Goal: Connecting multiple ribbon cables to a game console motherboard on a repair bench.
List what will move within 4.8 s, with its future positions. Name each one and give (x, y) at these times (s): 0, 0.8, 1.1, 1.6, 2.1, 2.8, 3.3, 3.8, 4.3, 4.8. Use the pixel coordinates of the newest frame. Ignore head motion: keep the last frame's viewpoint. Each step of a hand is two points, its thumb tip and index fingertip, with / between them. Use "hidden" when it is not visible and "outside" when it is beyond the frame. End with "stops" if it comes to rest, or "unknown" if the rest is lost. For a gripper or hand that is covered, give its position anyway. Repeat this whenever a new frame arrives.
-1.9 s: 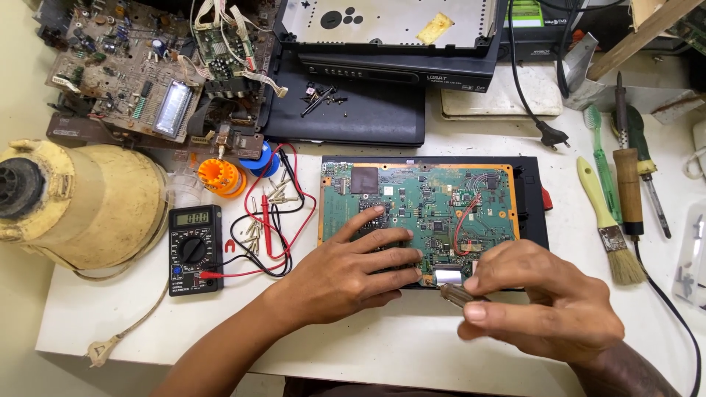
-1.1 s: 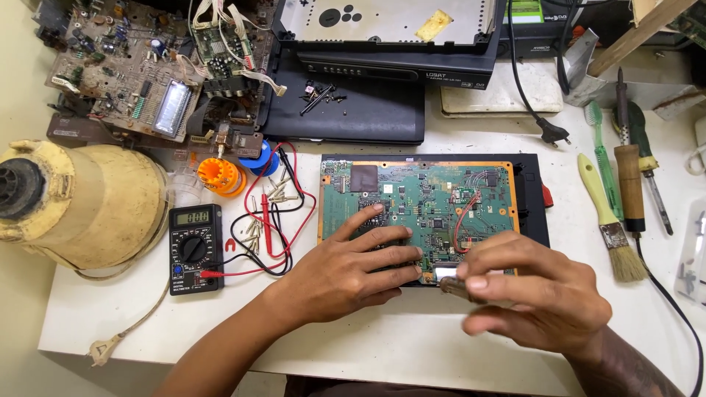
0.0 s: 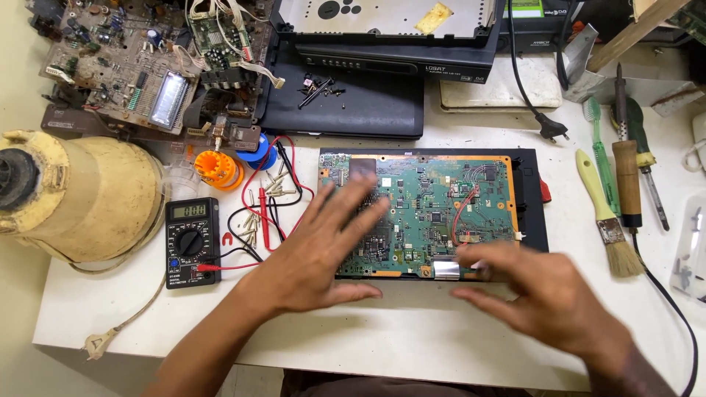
brown-handled screwdriver: (481, 272) (430, 287) (422, 284) (411, 281) (407, 276) (400, 275) (424, 266) (406, 268) stops
left hand: (382, 296)/(389, 207) (363, 300)/(350, 166) (357, 284)/(339, 161) (347, 294)/(336, 162) (339, 300)/(333, 163) (338, 292)/(327, 159) stops
right hand: (460, 298)/(461, 253) (432, 285)/(413, 261) (437, 285)/(407, 257) (443, 278)/(404, 262) (443, 277)/(401, 259) (457, 276)/(409, 265) (448, 275)/(408, 245) (443, 275)/(399, 248) (459, 284)/(399, 256) (453, 281)/(404, 248)

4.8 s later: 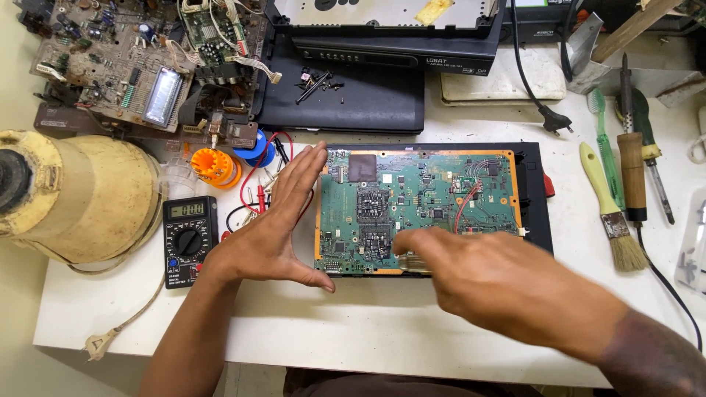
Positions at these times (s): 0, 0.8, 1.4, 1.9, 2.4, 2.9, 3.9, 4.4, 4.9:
brown-handled screwdriver: (413, 262) (582, 199) (564, 242) (556, 257) (553, 266) (557, 275) (564, 311) (575, 321) (598, 287)
left hand: (335, 292)/(324, 156) (350, 285)/(335, 158) (338, 281)/(323, 154) (357, 282)/(338, 158) (354, 278)/(329, 149) (352, 280)/(327, 149) (360, 286)/(334, 152) (362, 284)/(334, 149) (358, 287)/(333, 150)
right hand: (456, 277)/(406, 243) (572, 228)/(571, 189) (525, 292)/(520, 229) (520, 288)/(523, 248) (518, 284)/(526, 248) (516, 283)/(527, 262) (523, 284)/(538, 268) (526, 294)/(538, 284) (552, 261)/(560, 253)

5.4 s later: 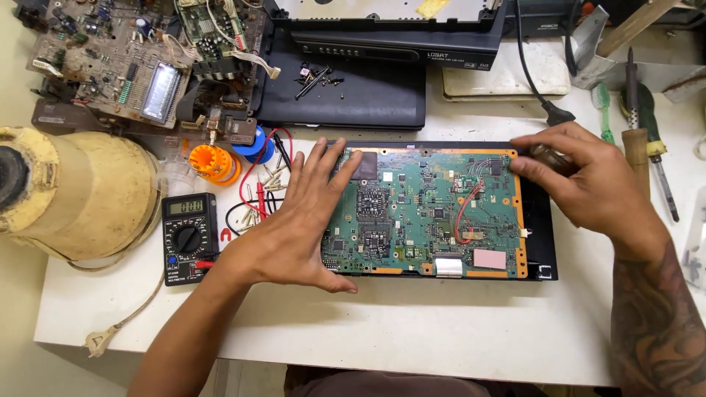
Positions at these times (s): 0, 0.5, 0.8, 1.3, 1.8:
brown-handled screwdriver: (552, 159) (547, 168) (546, 172) stops
left hand: (358, 293)/(358, 155) (363, 287)/(356, 158) (368, 287)/(353, 170) (416, 283)/(358, 219) (414, 280)/(355, 216)
right hand: (517, 165)/(514, 141) (514, 179)/(505, 147) (512, 186)/(505, 150) (513, 194)/(504, 150) (515, 196)/(505, 150)

